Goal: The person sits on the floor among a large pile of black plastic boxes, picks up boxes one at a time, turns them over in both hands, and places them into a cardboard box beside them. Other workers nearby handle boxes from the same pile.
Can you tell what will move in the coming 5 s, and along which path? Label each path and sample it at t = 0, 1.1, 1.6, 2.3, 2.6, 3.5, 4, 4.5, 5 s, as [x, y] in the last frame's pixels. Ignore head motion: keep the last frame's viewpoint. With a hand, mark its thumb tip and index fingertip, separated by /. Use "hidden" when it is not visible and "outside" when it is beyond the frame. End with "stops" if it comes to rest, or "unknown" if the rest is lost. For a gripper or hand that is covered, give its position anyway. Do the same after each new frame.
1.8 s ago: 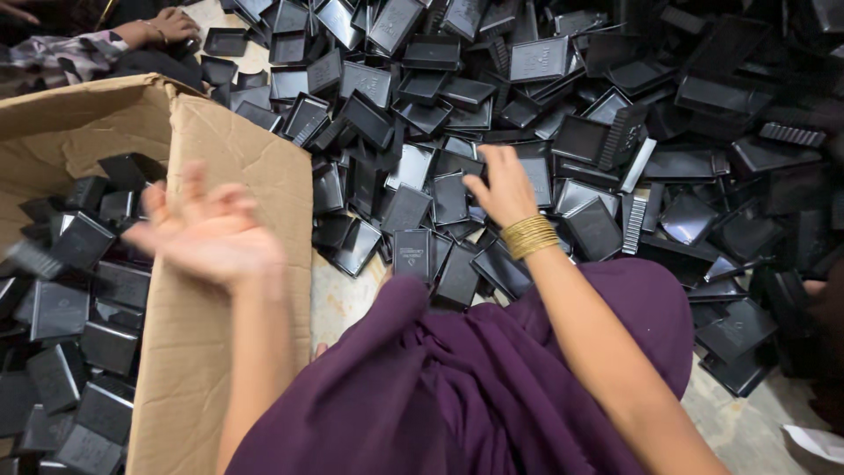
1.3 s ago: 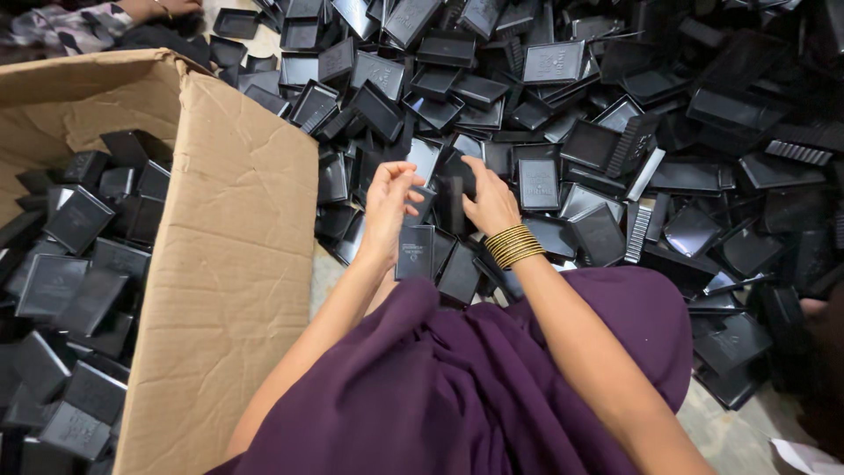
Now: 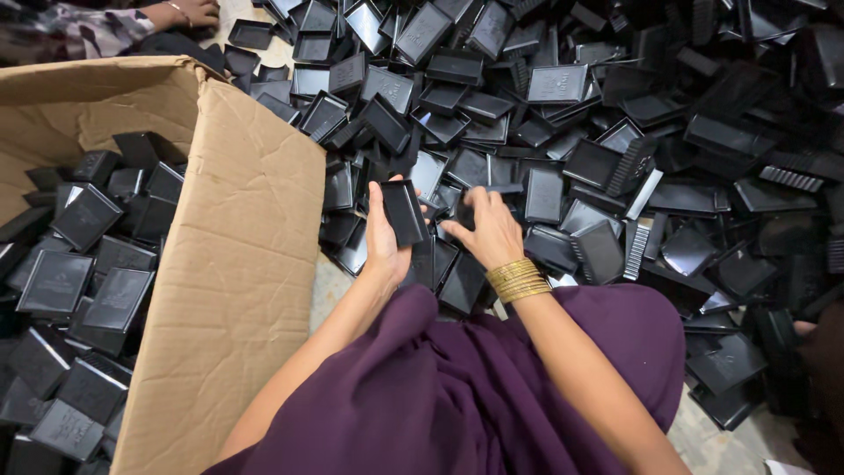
black plastic box: [402, 211] [434, 213] [440, 209] [424, 221] [399, 219] hidden hidden hidden hidden
black plastic box: hidden hidden hidden hidden hidden hidden [570, 189] [582, 193] [489, 203]
left hand: [372, 187]/[403, 178] [410, 189]/[430, 171] [413, 190]/[433, 167] [425, 207]/[413, 205] [384, 198]/[375, 211] [423, 304]/[445, 235] [454, 292]/[473, 243] [474, 279]/[478, 223] [480, 232]/[476, 174]
right hand: [448, 227]/[469, 204] [444, 232]/[457, 182] [433, 242]/[458, 187] [443, 244]/[450, 221] [436, 244]/[449, 230] [661, 152]/[677, 146] [553, 209]/[588, 169] [566, 210]/[600, 182] [490, 227]/[506, 195]

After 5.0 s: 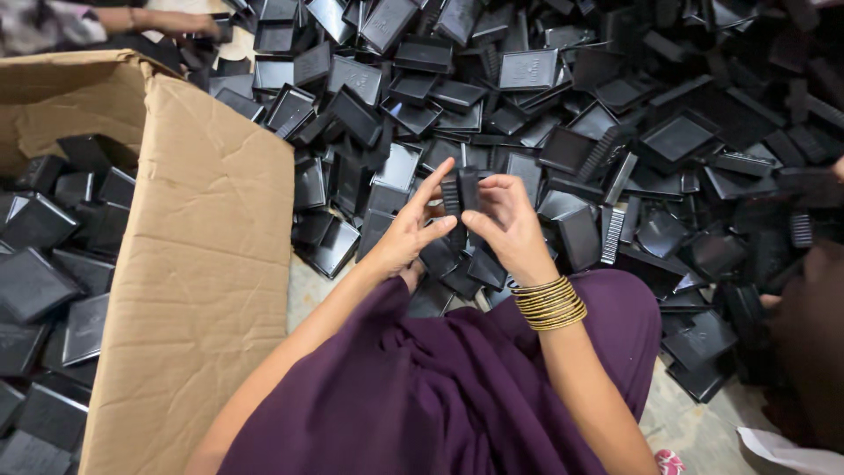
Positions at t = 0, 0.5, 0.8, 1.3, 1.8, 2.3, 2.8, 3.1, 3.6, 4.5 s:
black plastic box: [463, 194] [457, 209] [447, 204] [422, 221] hidden hidden hidden hidden hidden hidden
black plastic box: hidden hidden hidden hidden [588, 130] [413, 185] [376, 208] [403, 213] [413, 216] [418, 208]
black plastic box lid: hidden hidden hidden hidden hidden hidden [452, 201] [415, 214] [426, 218] [419, 209]
left hand: [455, 224]/[449, 164] [448, 224]/[444, 168] [437, 200]/[433, 171] [415, 206]/[415, 210] [128, 191]/[157, 167] [415, 180]/[428, 157] [339, 179]/[373, 161] [370, 185]/[402, 173] [387, 190]/[410, 171] [406, 199]/[383, 214]
right hand: [465, 219]/[480, 185] [446, 241]/[463, 186] [458, 219]/[462, 191] [440, 244]/[447, 225] [572, 145]/[583, 124] [442, 201]/[447, 170] [455, 221]/[465, 208] [432, 209]/[426, 191] [426, 212]/[443, 168] [433, 222]/[437, 198]

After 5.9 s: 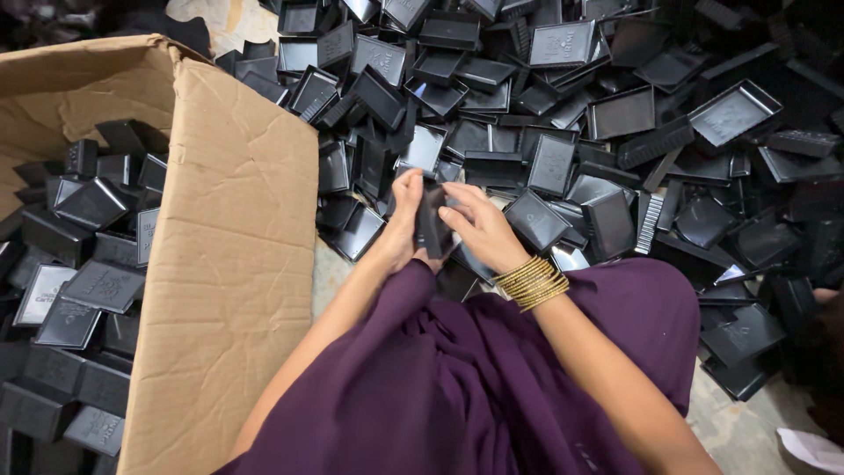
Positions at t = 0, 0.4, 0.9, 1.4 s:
black plastic box: [433, 219] [427, 209] [425, 207] [428, 201]
left hand: [408, 176]/[417, 168] [409, 181]/[414, 157] [407, 184]/[416, 152] [414, 180]/[402, 194]
right hand: [443, 213]/[442, 185] [428, 244]/[437, 193] [424, 234]/[442, 178] [439, 226]/[445, 186]

